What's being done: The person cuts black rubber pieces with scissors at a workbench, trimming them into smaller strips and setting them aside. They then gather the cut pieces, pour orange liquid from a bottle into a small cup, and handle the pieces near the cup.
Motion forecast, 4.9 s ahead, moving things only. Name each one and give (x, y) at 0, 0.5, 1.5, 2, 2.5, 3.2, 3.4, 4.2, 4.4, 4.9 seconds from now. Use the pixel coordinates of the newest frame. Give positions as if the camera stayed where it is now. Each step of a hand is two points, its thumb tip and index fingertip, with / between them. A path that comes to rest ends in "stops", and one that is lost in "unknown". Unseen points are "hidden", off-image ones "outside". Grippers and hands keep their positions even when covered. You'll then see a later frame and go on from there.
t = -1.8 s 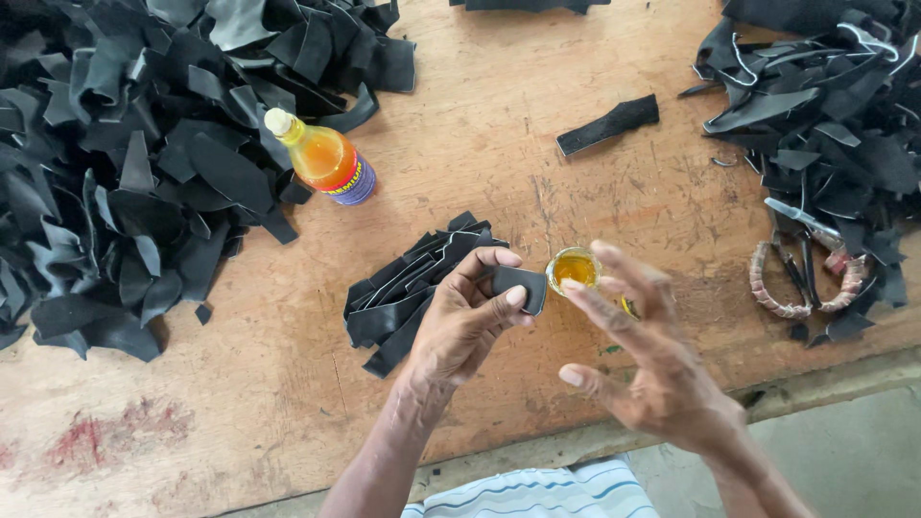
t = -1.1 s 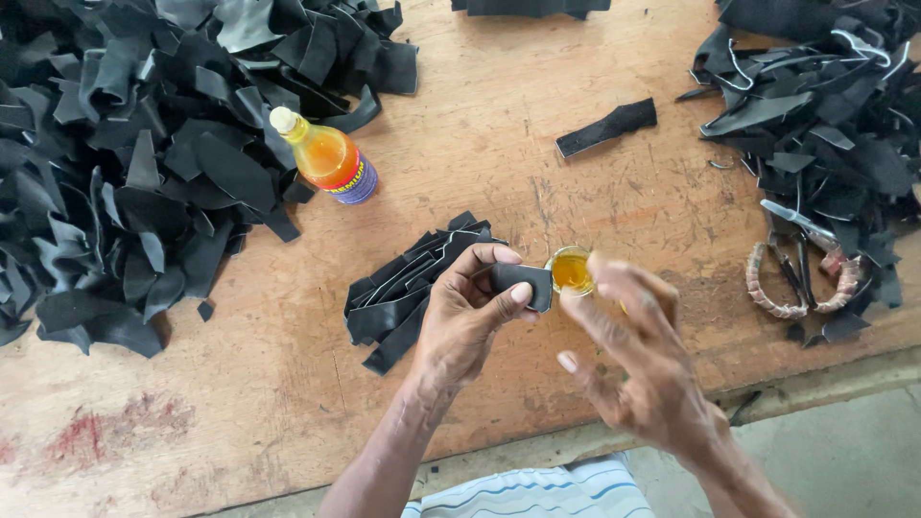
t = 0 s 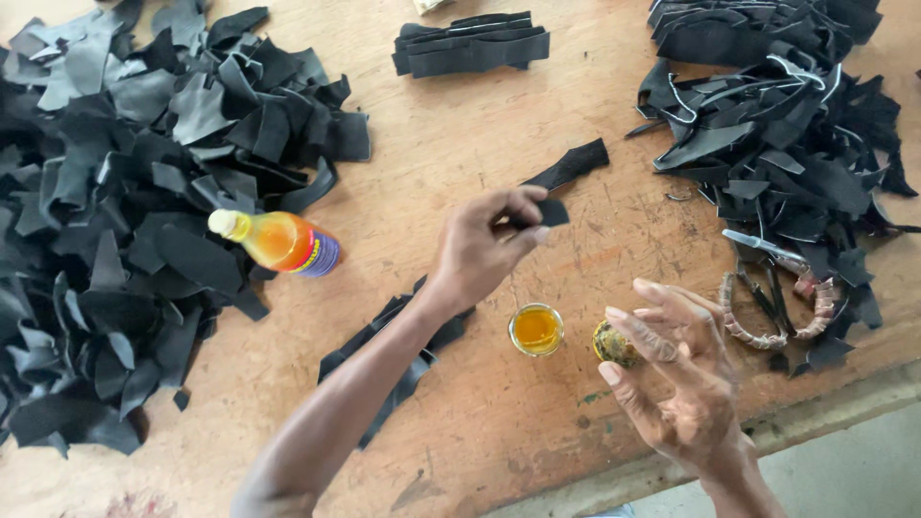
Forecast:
short black rubber strip: (544, 214) (585, 163) (580, 197) stops
long black rubber strip: (394, 399) (394, 399) (394, 399) (416, 374) (436, 396) (485, 377) (490, 386) (487, 381) (487, 385) (484, 389)
left hand: (542, 232)/(534, 221) (582, 187)/(585, 162) (491, 281)/(490, 249) (414, 395)/(401, 360) (416, 402)/(418, 384) (481, 388)/(489, 382) (488, 385)/(499, 382) (486, 374)/(500, 372) (489, 375)/(503, 373) (486, 378)/(499, 383)
right hand: (602, 365)/(610, 315) (612, 343)/(629, 289) (555, 387)/(564, 328) (552, 399)/(552, 341) (534, 378)/(549, 337) (566, 395)/(574, 353) (535, 459)/(529, 381) (525, 441)/(512, 387) (523, 440)/(514, 380) (526, 441)/(510, 403)

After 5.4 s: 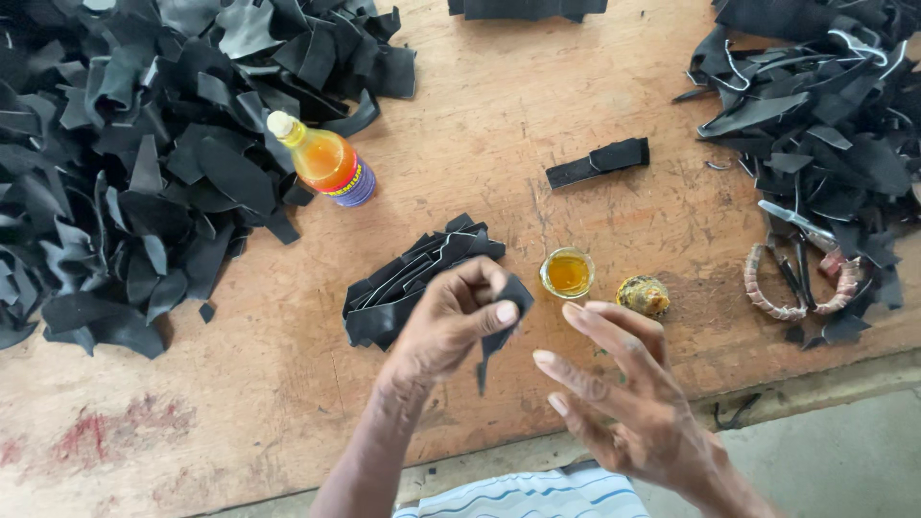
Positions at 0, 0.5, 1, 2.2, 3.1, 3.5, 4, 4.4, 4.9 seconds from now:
long black rubber strip: (502, 319) (562, 169) (565, 173) (583, 166) stops
black rubber strip: hidden hidden hidden (474, 270) (490, 280) (531, 281) (541, 282) (551, 285) (557, 285)
left hand: (513, 303)/(509, 293) (577, 182)/(562, 165) (608, 187)/(606, 168) (478, 288)/(475, 259) (492, 282)/(485, 254) (521, 288)/(514, 270) (536, 292)/(531, 269) (552, 300)/(545, 266) (550, 292)/(546, 261)
right hand: (554, 399)/(547, 356) (633, 327)/(645, 285) (657, 307)/(673, 269) (570, 330)/(570, 276) (609, 342)/(640, 291) (551, 368)/(566, 277) (555, 353)/(567, 276) (552, 352)/(575, 264) (552, 360)/(583, 268)

